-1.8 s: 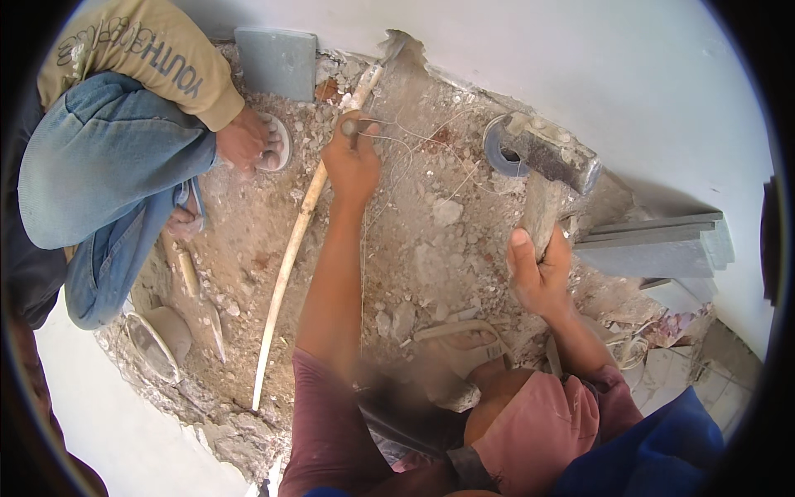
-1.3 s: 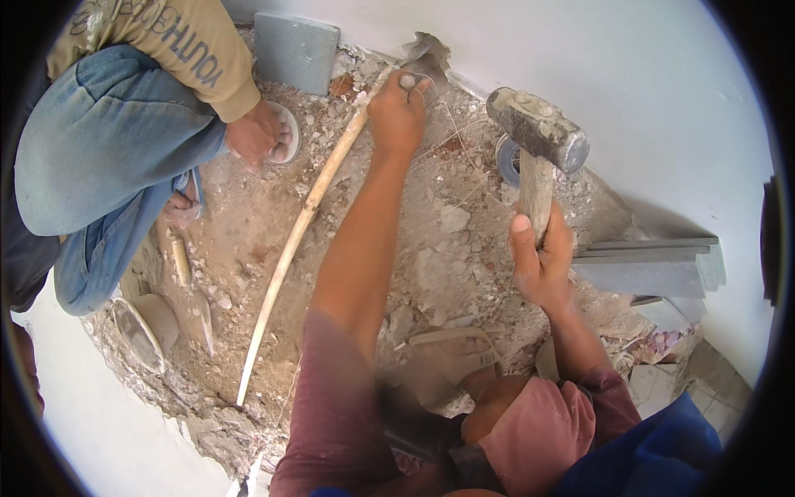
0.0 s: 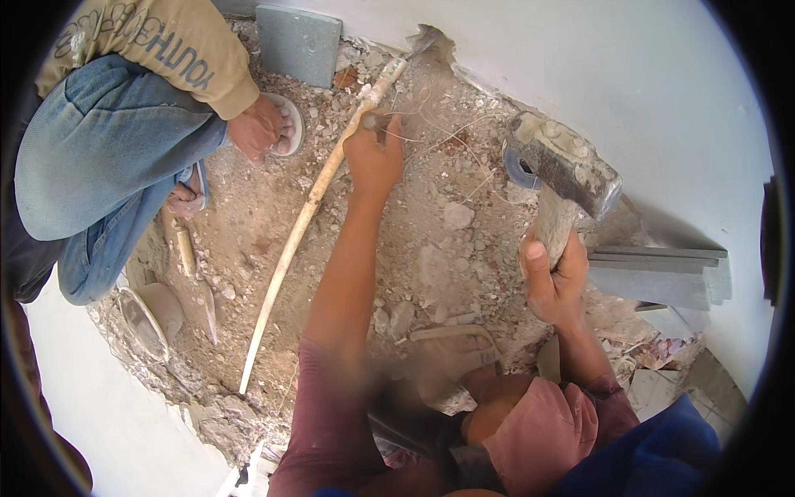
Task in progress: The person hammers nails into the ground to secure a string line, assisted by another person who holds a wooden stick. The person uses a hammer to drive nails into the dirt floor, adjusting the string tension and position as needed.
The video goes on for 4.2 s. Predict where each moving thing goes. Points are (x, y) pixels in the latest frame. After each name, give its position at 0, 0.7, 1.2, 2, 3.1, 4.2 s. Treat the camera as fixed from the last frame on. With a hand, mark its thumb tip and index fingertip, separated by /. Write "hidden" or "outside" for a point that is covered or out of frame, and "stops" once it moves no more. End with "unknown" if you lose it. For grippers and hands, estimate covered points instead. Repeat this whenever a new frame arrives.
small sledgehammer with wooden handle: (559, 193) (613, 59) (672, 95) (707, 97) (470, 108) (531, 139)
metal chisel: (373, 123) (433, 69) (440, 70) (436, 71) hidden (406, 83)
left hand: (400, 116)/(395, 112) (424, 88)/(426, 75) (424, 92)/(426, 77) (423, 91)/(426, 75) (424, 90)/(428, 75) (414, 99)/(412, 91)
right hand: (530, 241)/(531, 213) (515, 156)/(526, 127) (510, 143)/(522, 132) (558, 148)/(535, 140) (487, 150)/(506, 151) (515, 205)/(518, 196)

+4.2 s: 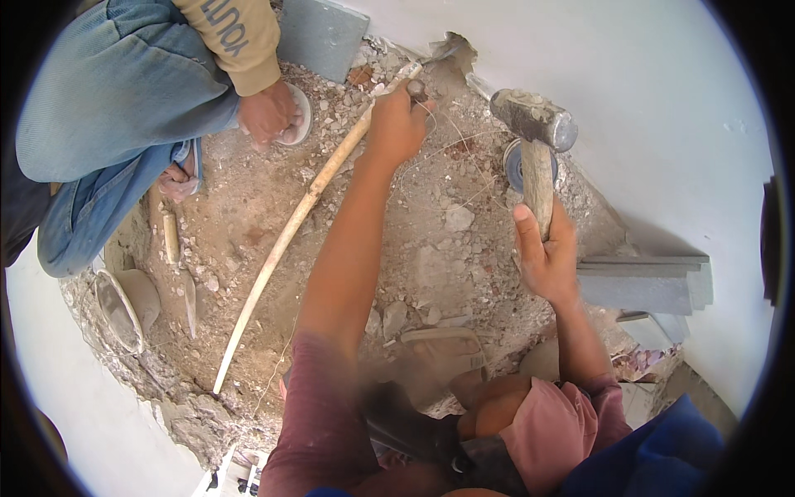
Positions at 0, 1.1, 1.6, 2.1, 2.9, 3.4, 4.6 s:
small sledgehammer with wooden handle: (535, 149) (462, 95) (527, 30) (640, 58) (561, 43) (640, 70) (531, 172)
metal chisel: (416, 89) (432, 99) (428, 93) (428, 90) (432, 90) (433, 91) (403, 90)
right hand: (518, 208)/(519, 202) (480, 163)/(498, 153) (502, 147)/(512, 147) (524, 131)/(520, 153) (507, 153)/(511, 149) (507, 145)/(507, 148) (515, 228)/(516, 216)

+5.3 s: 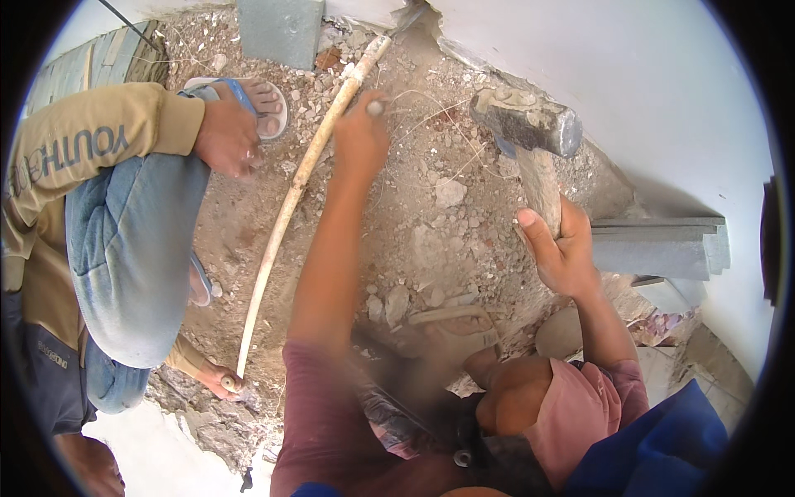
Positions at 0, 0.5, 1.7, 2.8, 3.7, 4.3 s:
small sledgehammer with wooden handle: (533, 152) (506, 70) outside outside outside (539, 109)
metal chisel: (375, 109) (382, 50) (391, 58) (384, 46) (388, 54) (404, 86)
left hand: (378, 103)/(383, 96) (385, 62)/(388, 55) (392, 64)/(387, 52) (389, 61)/(382, 53) (390, 62)/(381, 54) (416, 83)/(416, 71)
right hand: (517, 213)/(516, 197) (507, 155)/(514, 134) (458, 62)/(466, 64) (430, 47)/(448, 35) (442, 58)/(458, 48) (533, 187)/(530, 166)

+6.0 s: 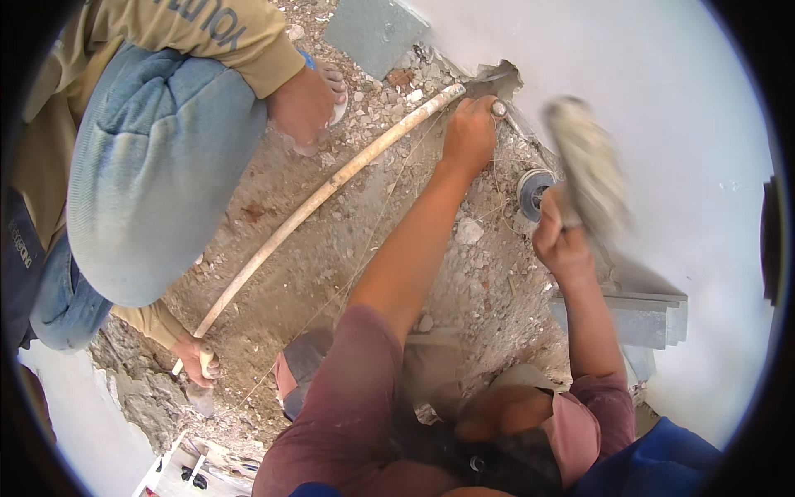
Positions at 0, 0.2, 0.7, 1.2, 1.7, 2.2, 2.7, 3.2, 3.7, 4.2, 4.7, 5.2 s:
small sledgehammer with wooden handle: (581, 180) (525, 137) (611, 148) (681, 235) (662, 211) (615, 210) (601, 214) (593, 207) (588, 199) (577, 222) stops
metal chisel: (497, 111) (495, 109) (492, 104) (505, 106) (502, 118) (462, 127) (449, 131) (452, 138) (417, 197) (426, 157) (449, 148) (410, 165)
left hand: (485, 114)/(489, 103) (483, 118)/(489, 108) (486, 113)/(490, 99) (492, 112)/(494, 98) (489, 121)/(490, 109) (456, 126)/(468, 116) (434, 139)/(447, 130) (441, 142)/(455, 128) (418, 184)/(432, 170) (420, 159)/(433, 146) (440, 143)/(451, 132) (420, 162)/(428, 149)
right hand: (536, 189)/(551, 170) (532, 188)/(544, 189) (555, 196)/(559, 196) (571, 191)/(569, 193) (589, 224)/(582, 219) (578, 247)/(566, 254) (567, 253)/(558, 256) (558, 255)/(547, 258) (550, 253)/(541, 253) (548, 269)/(541, 271) (547, 265)/(541, 265) (541, 271)/(536, 270)

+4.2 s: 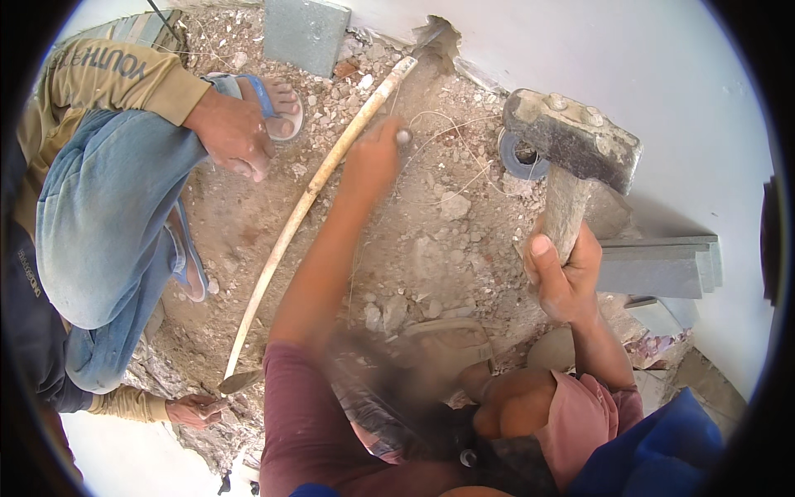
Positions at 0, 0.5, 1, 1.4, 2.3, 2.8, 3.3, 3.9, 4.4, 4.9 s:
small sledgehammer with wooden handle: (569, 171) (566, 160) (564, 167) (532, 248) (520, 269) stops
metal chisel: (402, 138) (423, 122) (382, 151) (391, 245) (373, 310) (383, 328) (382, 328) (387, 338) (384, 342) (391, 349)
left hand: (396, 141)/(407, 125) (412, 120)/(420, 106) (393, 146)/(396, 131) (394, 248)/(396, 235) (369, 320)/(356, 302) (388, 327)/(376, 314) (388, 330)/(372, 315) (391, 341)/(371, 323) (389, 344)/(375, 325) (401, 363)/(397, 348)
right hand: (539, 236)/(537, 238) (534, 232)/(533, 232) (528, 241)/(527, 238) (533, 280)/(548, 260) (388, 159)/(398, 133) (341, 168)/(380, 118) (339, 193)/(378, 143) (327, 226)/(354, 167) (341, 270)/(345, 240) (376, 334)/(376, 306)

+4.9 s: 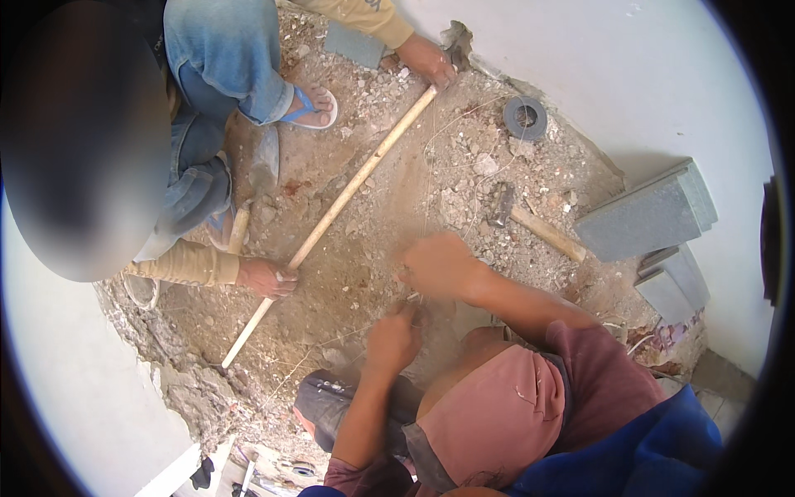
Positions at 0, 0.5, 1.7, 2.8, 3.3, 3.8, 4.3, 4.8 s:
metal chisel: (411, 307) (420, 311) (389, 290) hidden hidden (414, 339) (424, 346) (426, 348)
left hand: (420, 321)/(418, 307) (416, 316)/(414, 298) (391, 289)/(381, 275) (420, 328)/(409, 310) (403, 356)/(401, 340) (403, 359)/(401, 336) (414, 368)/(407, 339) (422, 364)/(410, 344)
right hand: (400, 278)/(402, 254) (364, 225)/(387, 184) (367, 241)/(368, 199) (377, 289)/(373, 275) (370, 292)/(363, 246) (339, 262)/(346, 204) (335, 296)/(333, 240) (350, 364)/(325, 329)

